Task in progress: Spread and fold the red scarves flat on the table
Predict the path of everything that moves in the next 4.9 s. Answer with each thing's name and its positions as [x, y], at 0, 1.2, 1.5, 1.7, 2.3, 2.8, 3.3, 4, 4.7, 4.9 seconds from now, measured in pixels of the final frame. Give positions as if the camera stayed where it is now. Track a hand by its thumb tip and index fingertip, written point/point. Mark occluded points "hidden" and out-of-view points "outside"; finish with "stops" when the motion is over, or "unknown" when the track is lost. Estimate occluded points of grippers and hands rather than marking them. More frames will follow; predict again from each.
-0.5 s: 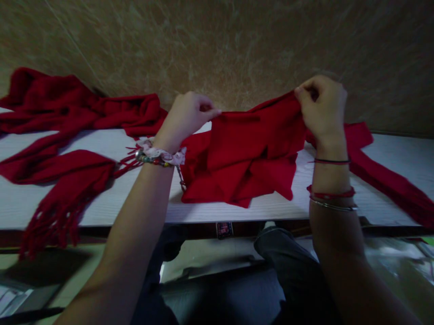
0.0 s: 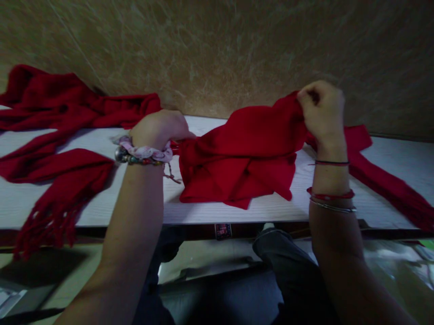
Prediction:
right hand: [300, 95]/[296, 99] [279, 94]/[272, 106] [273, 102]/[269, 110] [272, 102]/[271, 108] [279, 95]/[276, 105] [271, 120]/[267, 119] [273, 98]/[266, 102] [250, 117]/[251, 122] [234, 129]/[240, 127] [242, 118]/[245, 122]

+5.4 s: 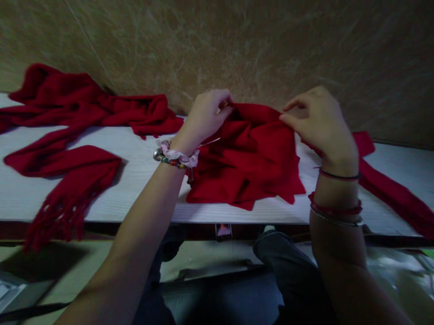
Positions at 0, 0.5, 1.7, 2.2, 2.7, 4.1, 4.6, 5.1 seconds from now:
red fringed scarf: [245, 159] [243, 166] [249, 165] [250, 158] [244, 168] [250, 172] stops
left hand: [231, 109]/[235, 112] [237, 116]/[237, 121] [233, 133]/[237, 127] [192, 138]/[196, 136] [245, 133]/[254, 122] [259, 153]/[258, 147] [258, 144]/[263, 144] [257, 146]/[254, 143]
right hand: [279, 115]/[279, 110] [240, 125]/[244, 125] [281, 116]/[281, 120] [310, 97]/[309, 99] [251, 117]/[247, 124] [279, 123]/[277, 130] [279, 129]/[280, 134] [281, 130]/[281, 135]

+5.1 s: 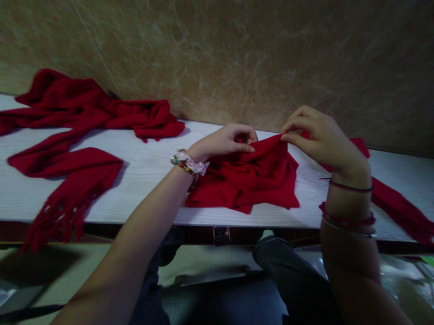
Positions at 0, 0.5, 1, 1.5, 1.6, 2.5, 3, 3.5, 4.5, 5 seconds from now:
red fringed scarf: [248, 176] [247, 169] [251, 163] [255, 158] [252, 160] [244, 156] [247, 161] [251, 179] [247, 171] [253, 162]
left hand: [255, 151]/[252, 148] [251, 140]/[255, 130] [247, 130]/[242, 122] [210, 119]/[205, 119] [214, 112]/[209, 114] [201, 87]/[199, 93] [226, 117]/[226, 111] [244, 168]/[260, 161] [242, 175]/[252, 146] [222, 153]/[249, 132]
right hand: [278, 136]/[278, 141] [289, 120]/[288, 126] [302, 108]/[299, 112] [328, 106]/[323, 109] [316, 112]/[314, 117] [262, 130]/[262, 127] [291, 119]/[292, 117] [277, 154]/[273, 141] [276, 146]/[264, 141] [278, 168]/[268, 141]

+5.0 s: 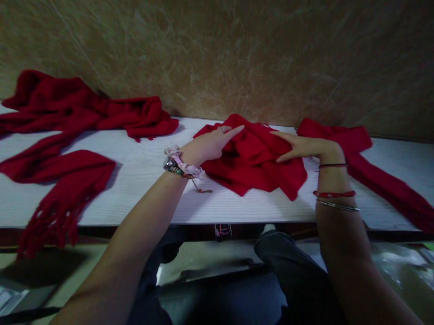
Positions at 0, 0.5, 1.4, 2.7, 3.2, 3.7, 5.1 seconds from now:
red fringed scarf: [250, 157] [241, 161] [251, 150] [212, 140] [175, 153] [144, 144] [144, 160]
left hand: [217, 149]/[244, 126] [212, 152]/[225, 122] [221, 145]/[230, 122] [171, 137]/[151, 101] [142, 130]/[127, 98] [189, 151]/[195, 139] [215, 147]/[215, 149]
right hand: [276, 162]/[265, 135] [245, 167]/[231, 139] [266, 139]/[264, 116] [293, 133]/[292, 137] [265, 141]/[263, 128] [251, 155]/[243, 156] [228, 134]/[240, 123]

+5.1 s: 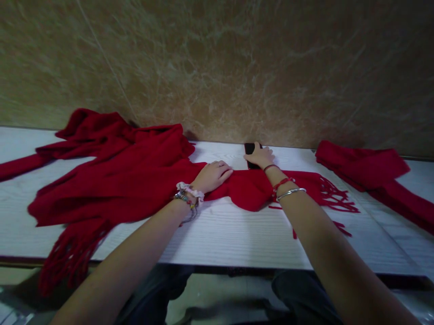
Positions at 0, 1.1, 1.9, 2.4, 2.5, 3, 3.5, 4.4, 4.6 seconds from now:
red fringed scarf: [163, 185] [166, 178] [156, 183] stops
left hand: [232, 172]/[231, 172] [229, 173]/[233, 174] [232, 180]/[232, 174] [229, 178]/[229, 173] [230, 178]/[230, 172] [230, 177]/[229, 183] [235, 185]/[238, 180] [222, 162]/[222, 170] [220, 166]/[229, 161]
right hand: [243, 156]/[255, 145] [304, 174]/[290, 170] [245, 155]/[259, 143] [245, 156]/[261, 143] [248, 155]/[265, 140] [275, 174]/[267, 168] [270, 161]/[262, 156] [296, 173]/[287, 170] [297, 178]/[286, 167]

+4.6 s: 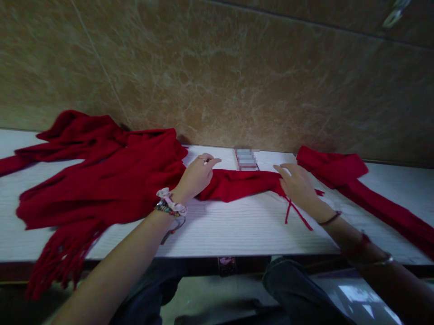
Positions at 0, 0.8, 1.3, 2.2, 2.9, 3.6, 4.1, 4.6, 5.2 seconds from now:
red fringed scarf: [149, 183] [155, 182] [214, 127] [220, 207] [226, 189] [233, 188] [230, 162] [207, 196] [208, 197]
left hand: [212, 167]/[221, 163] [213, 176]/[218, 173] [220, 115]/[216, 116] [220, 182]/[221, 183] [229, 143]/[230, 139] [239, 154]/[235, 152] [206, 106]/[202, 110] [227, 184]/[226, 173] [222, 181]/[221, 166]
right hand: [280, 178]/[271, 168] [302, 163]/[291, 161] [365, 114]/[355, 101] [266, 180]/[266, 179] [282, 149]/[279, 146] [319, 133]/[317, 134] [327, 120]/[335, 111] [262, 188]/[263, 177] [261, 198]/[253, 187]

